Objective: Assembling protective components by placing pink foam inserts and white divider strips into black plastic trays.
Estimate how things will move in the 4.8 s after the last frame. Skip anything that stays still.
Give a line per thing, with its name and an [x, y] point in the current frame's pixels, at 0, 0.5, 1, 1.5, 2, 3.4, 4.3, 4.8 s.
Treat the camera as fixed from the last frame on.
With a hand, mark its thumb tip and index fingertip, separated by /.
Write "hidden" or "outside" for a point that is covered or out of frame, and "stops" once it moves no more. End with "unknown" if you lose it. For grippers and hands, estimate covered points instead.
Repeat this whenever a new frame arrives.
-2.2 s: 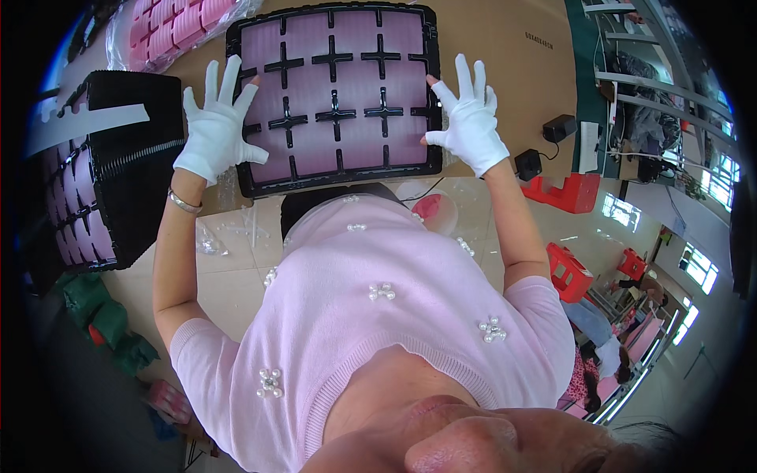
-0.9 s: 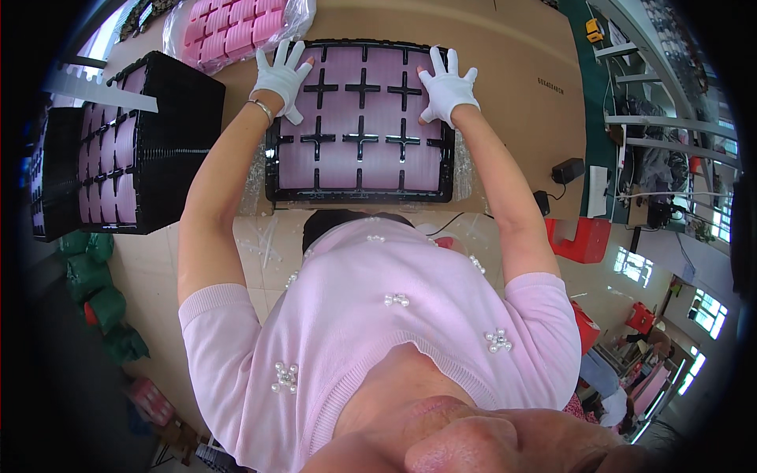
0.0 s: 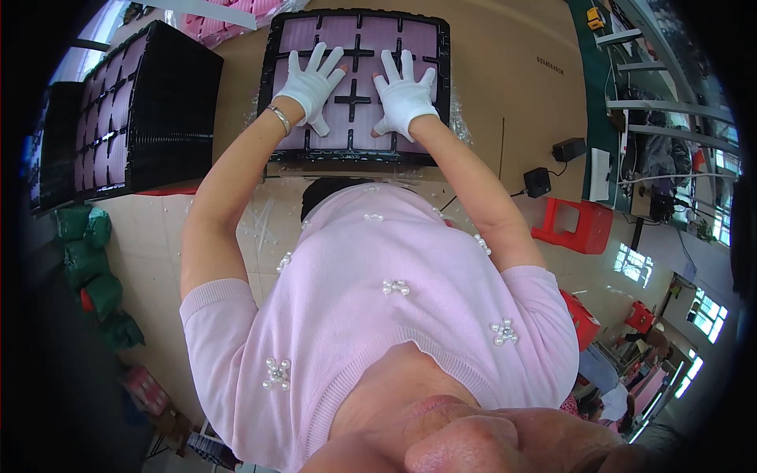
black plastic tray lined with pink foam: [354, 80] [356, 79] [353, 79] [354, 69] [220, 52] [103, 140] [100, 118] [100, 118]
long white notched strip: [207, 9] [207, 9] [207, 9] [207, 9] [207, 9] [207, 9] [207, 9] outside
left hand: [317, 131]/[343, 67] [222, 50]/[241, 73] [242, 46]/[270, 78] [233, 32]/[250, 65] [108, 44]/[128, 65] unknown
right hand: [382, 131]/[380, 74] [481, 58]/[472, 73] [459, 55]/[447, 70] [471, 48]/[444, 61] outside/[341, 17] [117, 92]/[158, 76] [166, 98]/[185, 97] [334, 56]/[326, 60]

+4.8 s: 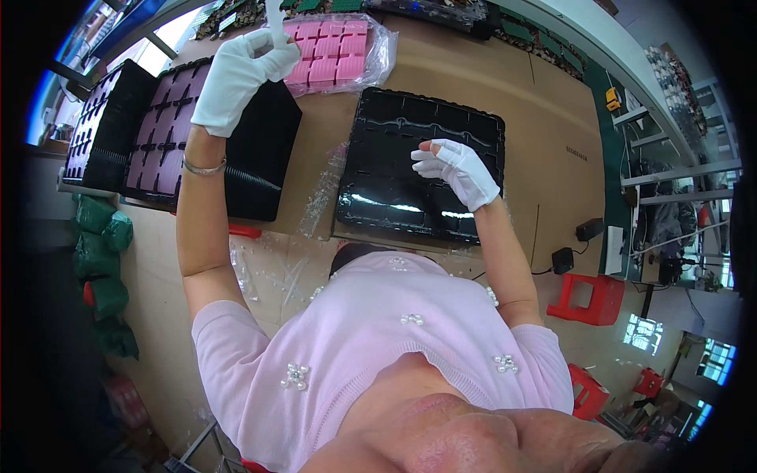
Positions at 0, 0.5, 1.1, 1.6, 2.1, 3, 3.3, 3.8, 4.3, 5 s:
long white notched strip: [276, 24] [366, 53] [384, 54] [314, 54] [330, 60] [360, 67] [370, 60] [387, 59] [388, 57] [393, 61]
small white adhesive tab: hidden hidden [398, 109] [395, 108] [382, 112] [382, 115] [384, 114] [385, 114] hidden hidden
left hand: [295, 51]/[296, 41] [394, 77]/[401, 59] [379, 76]/[380, 82] [306, 62]/[308, 61] [313, 61]/[313, 57] [325, 65]/[323, 59] stops
right hand: [437, 145]/[424, 145] [416, 108]/[413, 97] [408, 108]/[413, 108] [400, 103]/[402, 104] [384, 107]/[389, 110] stops

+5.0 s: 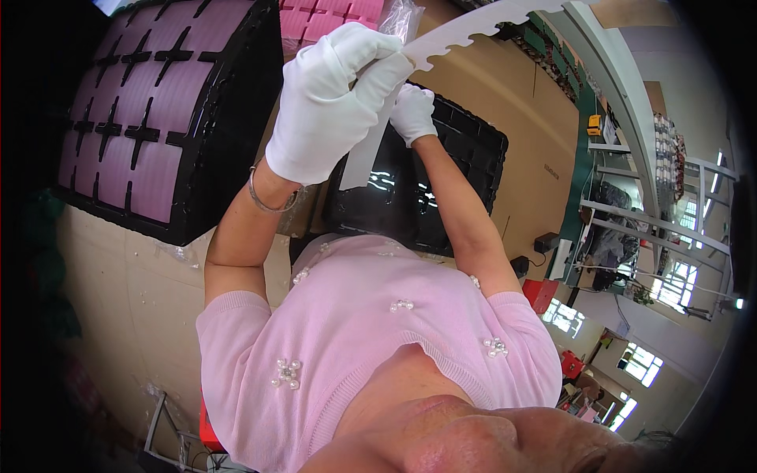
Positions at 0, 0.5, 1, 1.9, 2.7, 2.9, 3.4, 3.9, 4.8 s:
long white notched strip: [423, 47] [421, 45] [426, 47] [530, 99] [524, 76] [505, 72] [509, 94] [508, 101] [514, 103]
small white adhesive tab: hidden hidden hidden hidden [513, 152] [514, 161] [485, 152] stops
left hand: [401, 65]/[399, 57] [399, 60]/[397, 52] [403, 63]/[402, 54] [521, 140]/[515, 138] [517, 89]/[510, 90] [499, 92]/[496, 88] [502, 119]/[491, 121] [503, 126]/[492, 125] [501, 124]/[505, 117]
right hand: [392, 97]/[394, 98] [391, 98]/[394, 99] [428, 137]/[431, 137] [525, 214]/[526, 210] [522, 162]/[530, 166] [519, 165]/[520, 163] [492, 153]/[492, 152] stops

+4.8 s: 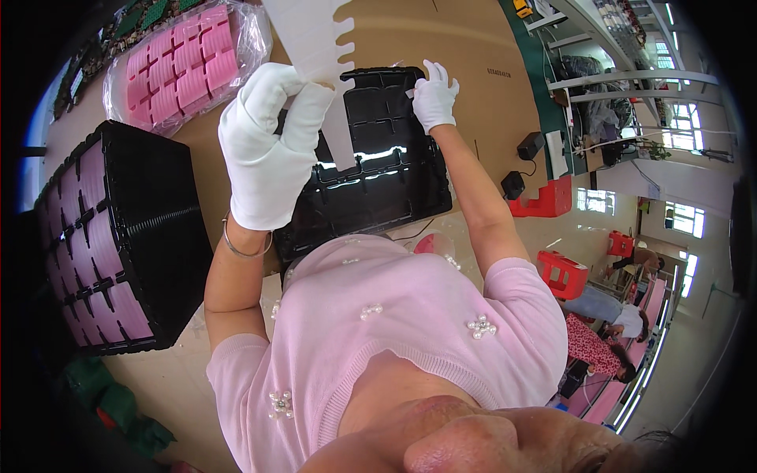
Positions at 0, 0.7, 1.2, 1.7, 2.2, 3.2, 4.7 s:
long white notched strip: [317, 59] [324, 55] [381, 54] [353, 61] [364, 71] [278, 89] [310, 111]
small white adhesive tab: [410, 93] [483, 195] hidden hidden hidden hidden hidden
small white adhesive tab: hidden hidden hidden hidden [398, 112] [430, 184] [431, 184]
left hand: [319, 93]/[316, 83] [334, 82]/[321, 88] [397, 105]/[394, 107] [377, 114]/[362, 119] [387, 116]/[376, 119] [264, 81]/[259, 79] [295, 100]/[281, 89]
right hand: [414, 91]/[419, 88] [482, 195]/[482, 194] [489, 166]/[489, 161] [404, 117]/[412, 103] [404, 118]/[411, 110] [439, 183]/[439, 182] [435, 183]/[438, 182]

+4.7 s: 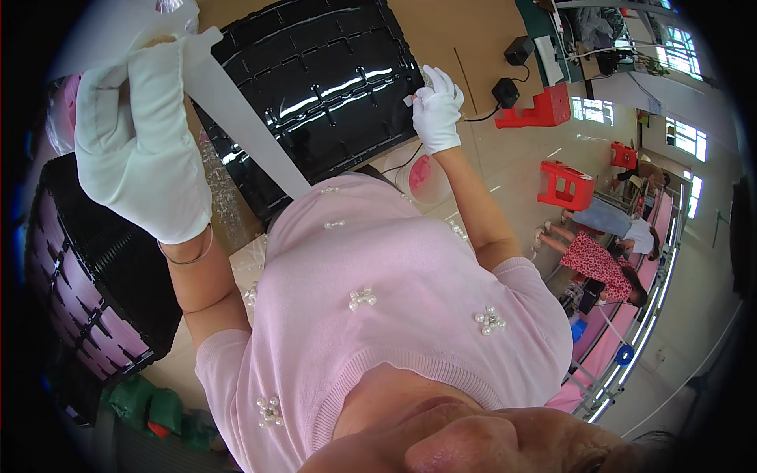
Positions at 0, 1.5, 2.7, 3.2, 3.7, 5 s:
long white notched strip: [189, 53] [202, 9] [184, 165] [196, 162] [203, 163] [202, 161]
small white adhesive tab: hidden [232, 48] [260, 171] [262, 170] hidden hidden
left hand: [163, 51]/[147, 48] [200, 52]/[192, 65] [31, 201]/[34, 189] [44, 179]/[52, 163] [53, 169]/[61, 148] [55, 176]/[62, 155]
right hand: [414, 99]/[417, 97] [238, 57]/[245, 35] [266, 160]/[267, 158] [266, 161]/[269, 157] [268, 157]/[271, 155] [268, 166]/[271, 162]

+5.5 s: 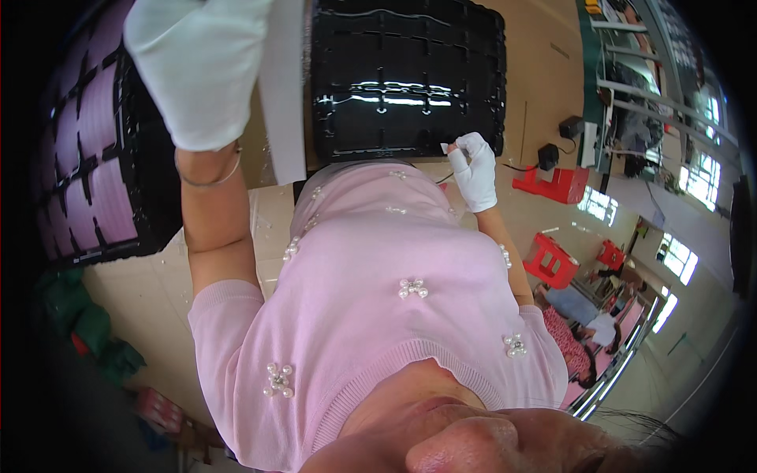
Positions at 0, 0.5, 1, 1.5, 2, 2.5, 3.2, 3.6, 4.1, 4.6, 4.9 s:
long white notched strip: [284, 77] [44, 141] [29, 259] stops
left hand: outside [84, 163]/[151, 144] outside outside outside outside outside outside outside [200, 4]/outside outside
right hand: [451, 149]/[456, 151] [536, 201]/[538, 207] outside outside outside outside outside outside outside outside outside

